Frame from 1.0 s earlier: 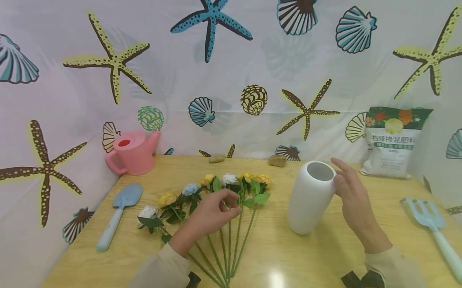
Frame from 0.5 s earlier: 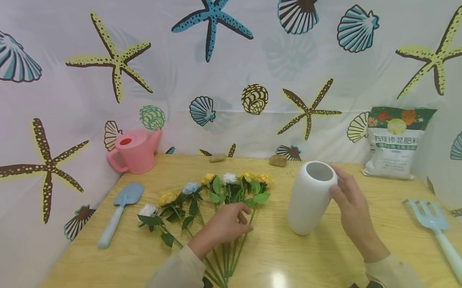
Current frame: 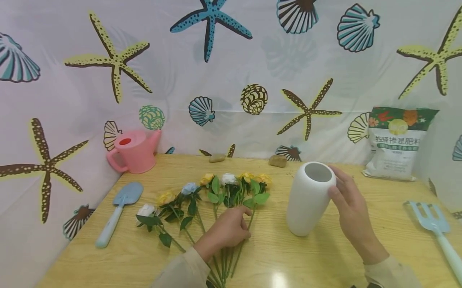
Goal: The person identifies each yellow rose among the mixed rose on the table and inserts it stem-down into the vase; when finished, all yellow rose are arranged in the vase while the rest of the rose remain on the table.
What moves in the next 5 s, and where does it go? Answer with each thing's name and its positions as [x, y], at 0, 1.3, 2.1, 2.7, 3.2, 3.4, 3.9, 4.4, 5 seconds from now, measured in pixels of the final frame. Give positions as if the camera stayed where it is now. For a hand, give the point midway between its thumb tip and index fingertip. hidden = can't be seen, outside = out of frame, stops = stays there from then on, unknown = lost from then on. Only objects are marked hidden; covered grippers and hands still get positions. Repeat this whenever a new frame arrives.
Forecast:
yellow rose: [258, 199] [217, 142] [244, 119] [277, 121] [269, 120] [281, 119] [294, 125] [316, 142] [321, 150]
left hand: [245, 219] [240, 160] [271, 143] [292, 152] [283, 138] [289, 142] [294, 147] [302, 158] [301, 163]

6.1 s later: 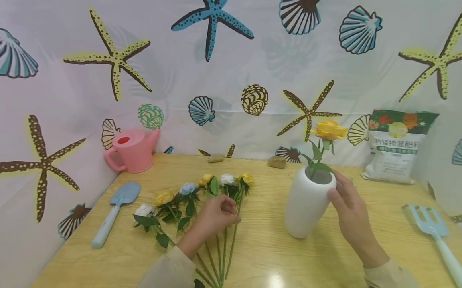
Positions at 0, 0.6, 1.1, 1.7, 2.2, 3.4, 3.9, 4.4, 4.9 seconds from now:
yellow rose: [242, 196] [242, 196] [249, 199] [243, 167] [235, 140] [293, 121] [296, 122] [308, 137] [311, 149]
left hand: [233, 208] [235, 216] [233, 215] [239, 190] [246, 159] [293, 152] [293, 140] [299, 147] [301, 152]

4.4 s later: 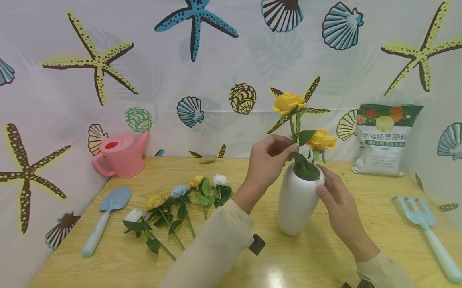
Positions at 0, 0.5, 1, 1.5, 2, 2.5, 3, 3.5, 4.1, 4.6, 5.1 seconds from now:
yellow rose: [294, 135] [297, 147] stops
yellow rose: [204, 198] [204, 198] [204, 198] [204, 198] [204, 198] [204, 198] [203, 197] [204, 196] [208, 171] [229, 129] [227, 101]
left hand: [286, 146] [288, 150] [286, 155] [246, 159] [200, 190] [204, 208] [207, 207] [204, 204] [207, 182] [232, 147] [235, 117]

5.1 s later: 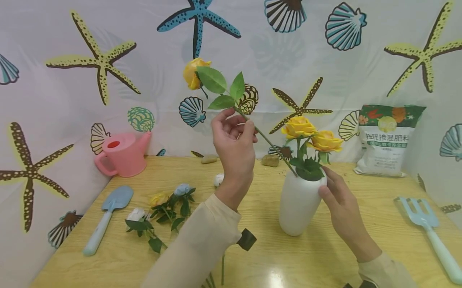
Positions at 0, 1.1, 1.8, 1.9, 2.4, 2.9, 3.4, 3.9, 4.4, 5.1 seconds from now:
yellow rose: [230, 101] [276, 123] [285, 126] [291, 132] [292, 139] stops
yellow rose: [168, 214] [168, 214] [168, 214] [168, 214] [168, 214] [168, 214] [168, 214] [168, 214] [156, 214] [155, 210]
left hand: [237, 117] [277, 145] [276, 142] [278, 148] [274, 153] [227, 164] [177, 190] [180, 217] [182, 221] [168, 209]

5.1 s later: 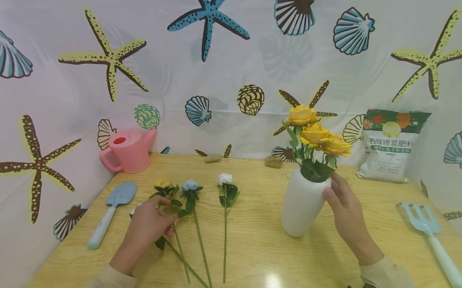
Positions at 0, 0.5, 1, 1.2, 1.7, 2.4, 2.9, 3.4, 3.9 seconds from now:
yellow rose: [170, 203] [170, 176] [220, 144] [230, 132] [227, 102] [264, 114] [277, 119] [286, 121] [274, 108]
left hand: [173, 206] [174, 186] [210, 172] [223, 162] [240, 128] [268, 139] [278, 145] [284, 146] [275, 135]

